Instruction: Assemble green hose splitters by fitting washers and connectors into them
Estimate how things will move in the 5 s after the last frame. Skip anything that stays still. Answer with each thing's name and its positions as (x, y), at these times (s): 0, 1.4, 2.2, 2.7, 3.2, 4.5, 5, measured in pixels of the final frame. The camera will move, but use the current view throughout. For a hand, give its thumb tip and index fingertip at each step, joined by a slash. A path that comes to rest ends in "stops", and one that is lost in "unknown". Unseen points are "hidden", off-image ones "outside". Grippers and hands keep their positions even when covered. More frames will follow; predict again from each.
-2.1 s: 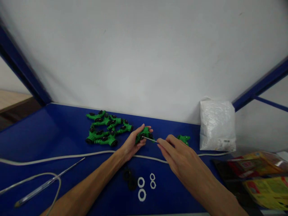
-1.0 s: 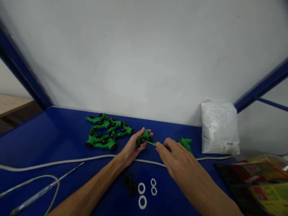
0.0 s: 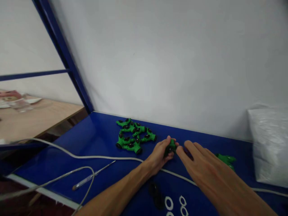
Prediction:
green Y-shaped hose splitter: hidden (171, 145) (170, 144) (168, 140) (165, 141) (165, 139) (164, 139)
red-handled screwdriver: hidden (179, 148) (182, 146) (182, 145) (184, 146) (188, 152) (188, 152)
right hand: (194, 159)/(177, 151) (191, 151)/(177, 147) (193, 150)/(181, 149) (194, 152)/(178, 144) (193, 148)/(184, 146) (195, 155)/(185, 152) (195, 158)/(185, 153)

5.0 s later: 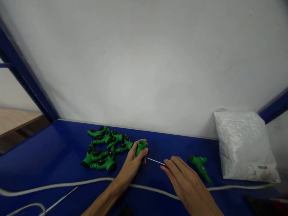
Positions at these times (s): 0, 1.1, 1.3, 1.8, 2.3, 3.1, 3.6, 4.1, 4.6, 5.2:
red-handled screwdriver: (165, 164) (165, 164) (166, 163) (165, 163) (164, 164) (165, 164) (166, 164) (165, 163) (165, 164) (167, 172)
left hand: (149, 147)/(147, 142) (147, 147)/(146, 141) (147, 146)/(147, 142) (141, 142)/(146, 142) (140, 141)/(145, 142) (140, 141)/(145, 142) (141, 142)/(145, 142) (141, 142)/(146, 142) (141, 142)/(146, 142) (138, 138)/(145, 139)
right hand: (171, 172)/(162, 165) (165, 168)/(162, 166) (168, 170)/(161, 163) (167, 169)/(160, 164) (176, 174)/(161, 164) (164, 168)/(161, 161) (167, 171)/(162, 161) (167, 169)/(163, 162) (167, 170)/(162, 164) (166, 181)/(165, 175)

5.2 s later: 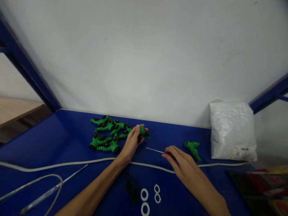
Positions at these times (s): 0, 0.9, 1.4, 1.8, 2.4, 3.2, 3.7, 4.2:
green Y-shaped hose splitter: (142, 133) (147, 137) (150, 144) (149, 154) (145, 143) (150, 144) (150, 150) (153, 152)
red-handled screwdriver: (165, 153) (161, 173) (159, 173) (160, 174) stops
small black O-ring: hidden hidden hidden hidden (123, 175) (150, 129) (152, 134) (154, 139)
left hand: (139, 125)/(145, 126) (147, 129)/(151, 129) (149, 135)/(152, 134) (148, 147)/(150, 147) (124, 178)/(125, 177) (151, 131)/(150, 131) (151, 136)/(152, 135) (155, 138)/(153, 141)
right hand: (164, 157)/(163, 155) (162, 186)/(159, 181) (159, 187)/(155, 183) (148, 163)/(148, 145) (143, 148)/(142, 137) (151, 137)/(146, 135) (153, 136)/(149, 144) (155, 138)/(149, 143)

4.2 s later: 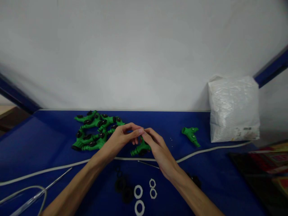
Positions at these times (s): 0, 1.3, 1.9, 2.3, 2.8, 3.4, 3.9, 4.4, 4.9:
green Y-shaped hose splitter: (142, 147) (143, 148) (142, 148) (143, 147) (141, 148) (142, 146) (144, 145) (144, 146) (150, 137)
small black O-ring: (144, 131) (141, 131) hidden hidden hidden hidden (144, 131) (150, 130) (160, 127)
small black O-ring: hidden hidden hidden hidden hidden hidden hidden (115, 172) (138, 127)
left hand: (144, 131)/(143, 134) (141, 132)/(139, 136) (143, 132)/(143, 134) (143, 132)/(147, 141) (141, 131)/(144, 141) (141, 130)/(147, 132) (134, 134)/(137, 138) (115, 174)/(117, 172) (139, 129)/(137, 129)
right hand: (143, 131)/(138, 137) (144, 132)/(139, 142) (143, 133)/(137, 140) (144, 134)/(137, 135) (144, 134)/(135, 134) (143, 135)/(135, 135) (148, 129)/(142, 133) (145, 136)/(146, 134) (152, 129)/(154, 129)

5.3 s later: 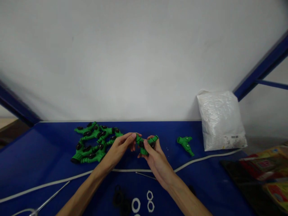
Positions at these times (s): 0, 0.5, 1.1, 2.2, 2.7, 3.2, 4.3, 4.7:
green Y-shaped hose splitter: (146, 145) (141, 150) (139, 153) (139, 154) (139, 154) (140, 154) (139, 157) (140, 157)
small black O-ring: (136, 135) (139, 140) (140, 142) (142, 142) (141, 143) (141, 144) stops
left hand: (136, 135)/(141, 137) (138, 138)/(141, 142) (139, 141)/(143, 143) (141, 142)/(144, 145) (139, 141)/(139, 151) (140, 142)/(144, 142) (137, 147)/(144, 142) (139, 146)/(141, 145)
right hand: (145, 140)/(148, 140) (142, 143)/(141, 137) (139, 145)/(133, 144) (141, 144)/(133, 147) (142, 143)/(133, 149) (143, 144)/(134, 147) (141, 147)/(133, 146) (142, 145)/(133, 153)

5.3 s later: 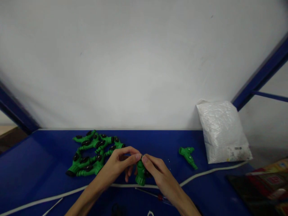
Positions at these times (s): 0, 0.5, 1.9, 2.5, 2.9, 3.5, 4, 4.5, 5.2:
green Y-shaped hose splitter: (141, 171) (141, 170) (143, 164) (139, 160) (137, 163) (136, 163) (136, 168) (134, 150) (131, 145)
small black O-ring: (142, 157) (141, 156) (143, 154) (134, 151) (133, 150) (132, 148) (131, 151) (130, 135) (129, 134)
left hand: (142, 155)/(142, 160) (141, 153)/(140, 162) (141, 154)/(144, 153) (136, 151)/(136, 151) (135, 148)/(133, 150) (131, 144)/(138, 147) (132, 150)/(134, 148) (131, 144)/(138, 144) (131, 142)/(135, 143)
right hand: (143, 157)/(135, 170) (143, 157)/(135, 167) (145, 154)/(137, 158) (143, 158)/(140, 149) (140, 160)/(138, 158) (144, 156)/(139, 158) (147, 156)/(139, 162) (145, 156)/(143, 146) outside

